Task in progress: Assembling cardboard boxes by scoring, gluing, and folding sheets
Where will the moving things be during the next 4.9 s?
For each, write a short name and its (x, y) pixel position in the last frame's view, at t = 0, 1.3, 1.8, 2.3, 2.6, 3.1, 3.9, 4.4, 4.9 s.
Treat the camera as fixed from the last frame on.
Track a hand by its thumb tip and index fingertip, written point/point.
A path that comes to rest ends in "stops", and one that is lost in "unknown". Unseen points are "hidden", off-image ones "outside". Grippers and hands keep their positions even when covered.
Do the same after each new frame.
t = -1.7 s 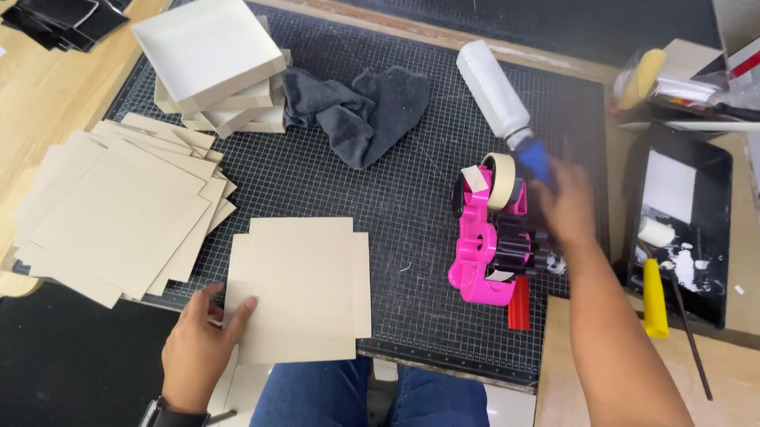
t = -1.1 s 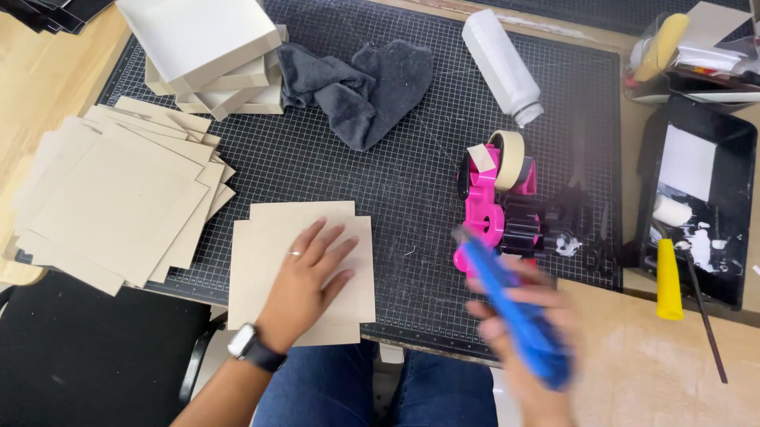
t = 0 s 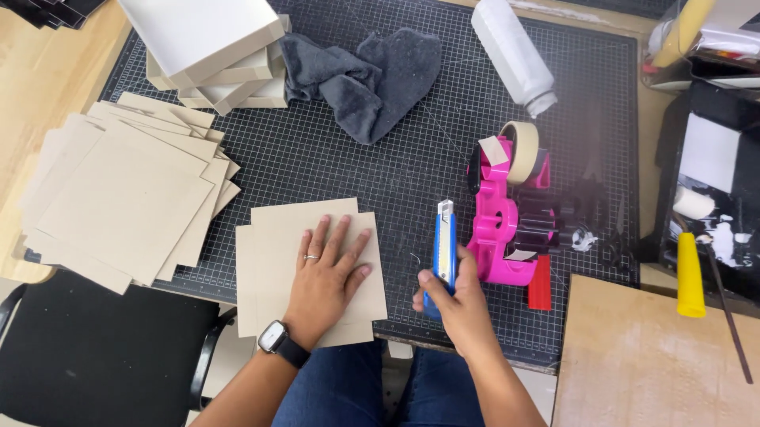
blue utility knife: (443, 259) (394, 257) (389, 260) (390, 267) (399, 262) (391, 266) (408, 278) (396, 267) (390, 274)
right hand: (422, 274)/(440, 246) (389, 279)/(397, 244) (386, 287)/(391, 251) (387, 295)/(392, 258) (394, 286)/(403, 253) (387, 290)/(394, 255) (408, 298)/(411, 266) (392, 284)/(397, 249) (391, 298)/(392, 264)

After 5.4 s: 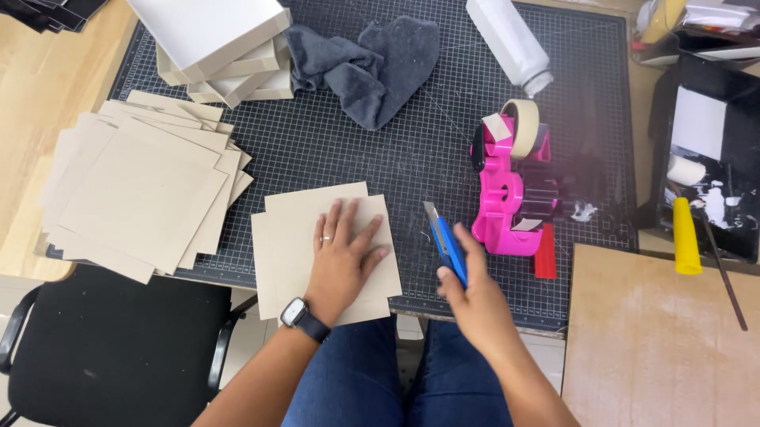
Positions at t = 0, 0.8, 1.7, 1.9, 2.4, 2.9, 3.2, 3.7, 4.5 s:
blue utility knife: (448, 246) (443, 167) stops
notched cardboard sheet: (327, 257) (313, 258) (365, 306) (359, 312) (357, 284) (359, 285) (366, 283) (357, 288) (381, 266)
left hand: (387, 252)/(380, 219) (337, 318)/(364, 281) (303, 378)/(347, 356) outside/(365, 372) (345, 391)/(376, 382) (358, 382)/(379, 378) (362, 387)/(387, 383) (359, 374)/(379, 371) (395, 365)/(408, 361)
right hand: (443, 271)/(458, 227) (421, 196)/(415, 162) (519, 270)/(513, 270) (510, 282)/(470, 272) (482, 276)/(479, 290) (505, 290)/(503, 324) (486, 280)/(482, 289) (487, 299)/(499, 325) (477, 281)/(475, 249)

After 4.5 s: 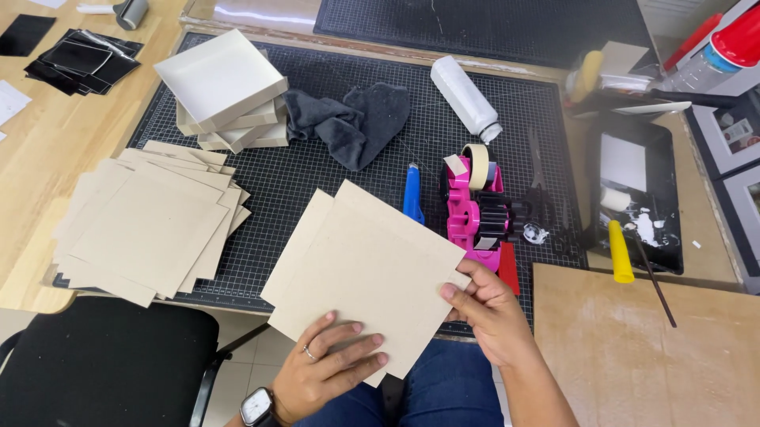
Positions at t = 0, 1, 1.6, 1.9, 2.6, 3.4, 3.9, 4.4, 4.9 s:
notched cardboard sheet: (362, 279) (403, 294) (407, 302) (397, 283) (353, 213) (401, 295) (397, 260) (391, 246) (386, 233)
left hand: (375, 363)/(385, 355) (325, 367)/(290, 271) (348, 306)/(354, 290) (336, 293)/(342, 275) (288, 237)/(289, 218) (342, 291)/(349, 262) (341, 255)/(338, 230) (354, 252)/(334, 211) (356, 255)/(352, 235)
right hand: (445, 290)/(442, 264) (482, 286)/(479, 261) (481, 289)/(478, 266) (502, 260)/(501, 240) (503, 264)/(495, 244) (458, 287)/(458, 257) (450, 269)/(460, 246) (437, 249)/(449, 231) (417, 249)/(428, 225)

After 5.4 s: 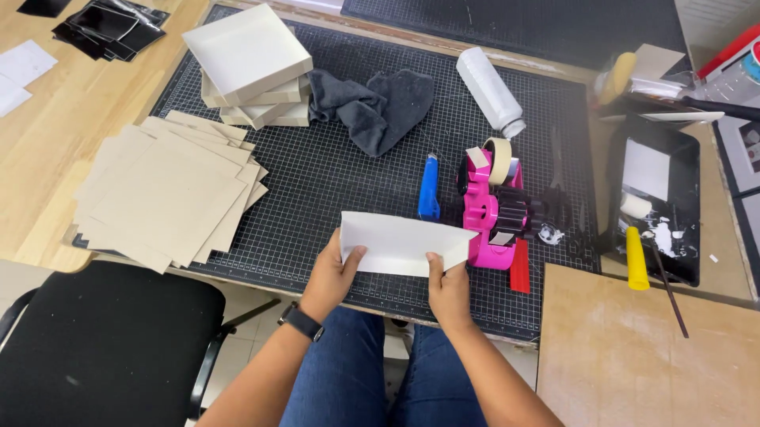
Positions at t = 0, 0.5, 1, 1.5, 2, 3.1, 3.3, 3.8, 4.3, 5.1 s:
thin dark glue brush: (666, 285) (666, 285) (666, 285) (657, 275) (697, 278) (748, 326) (638, 336) (571, 310) (569, 304) (590, 320)
left hand: (366, 247)/(360, 224) (423, 226)/(429, 233) (427, 253)/(449, 219) (431, 260)/(457, 222) (427, 248)/(458, 220) (452, 240)/(442, 235) (452, 240)/(438, 239) (453, 243)/(439, 240) (453, 243)/(449, 232) (452, 245)/(451, 230)
right hand: (429, 253)/(441, 243) (433, 259)/(444, 243) (457, 298)/(503, 262) (654, 306)/(687, 299) (704, 277)/(697, 274) outside/(740, 307) (634, 325)/(617, 311) (564, 296)/(546, 289) (561, 292)/(545, 285) (587, 305)/(564, 304)

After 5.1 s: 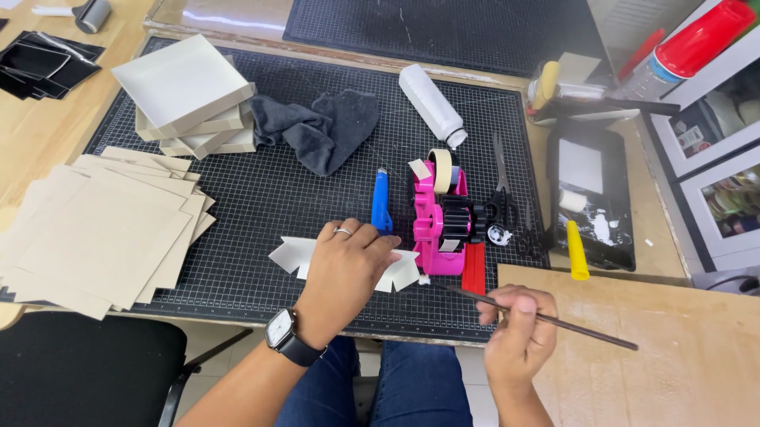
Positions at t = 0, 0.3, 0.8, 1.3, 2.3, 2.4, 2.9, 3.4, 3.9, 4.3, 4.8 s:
notched cardboard sheet: (344, 263) (344, 262) (343, 260) (349, 259) (326, 247) (325, 247) (327, 245) (334, 239) stops
thin dark glue brush: (528, 314) (540, 317) (618, 262) (602, 270) stops
left hand: (398, 255)/(396, 241) (398, 252)/(396, 240) (399, 256)/(397, 244) (424, 268)/(389, 253) (392, 267)/(385, 249) (390, 264)/(390, 249) (391, 248)/(395, 241) stops
right hand: (525, 301)/(506, 301) (539, 305)/(518, 306) (602, 248)/(607, 249) (581, 318)/(582, 307) (383, 276)/(391, 251) stops

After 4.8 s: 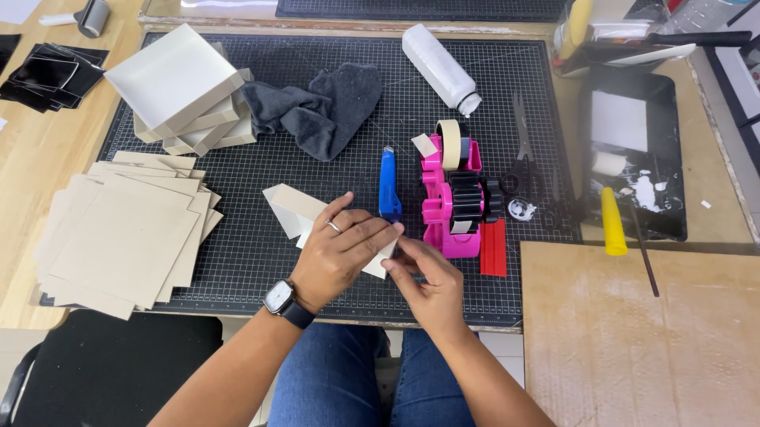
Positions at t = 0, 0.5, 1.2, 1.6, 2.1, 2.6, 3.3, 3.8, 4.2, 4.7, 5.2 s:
left hand: (392, 241)/(402, 228) (389, 259)/(399, 231) (390, 264)/(398, 235) (392, 254)/(398, 233) (391, 248)/(400, 232) (390, 244)/(398, 232) (396, 231)/(398, 226) (398, 231)/(399, 226) (401, 240)/(405, 226) (398, 243)/(406, 227) (397, 245)/(405, 228)

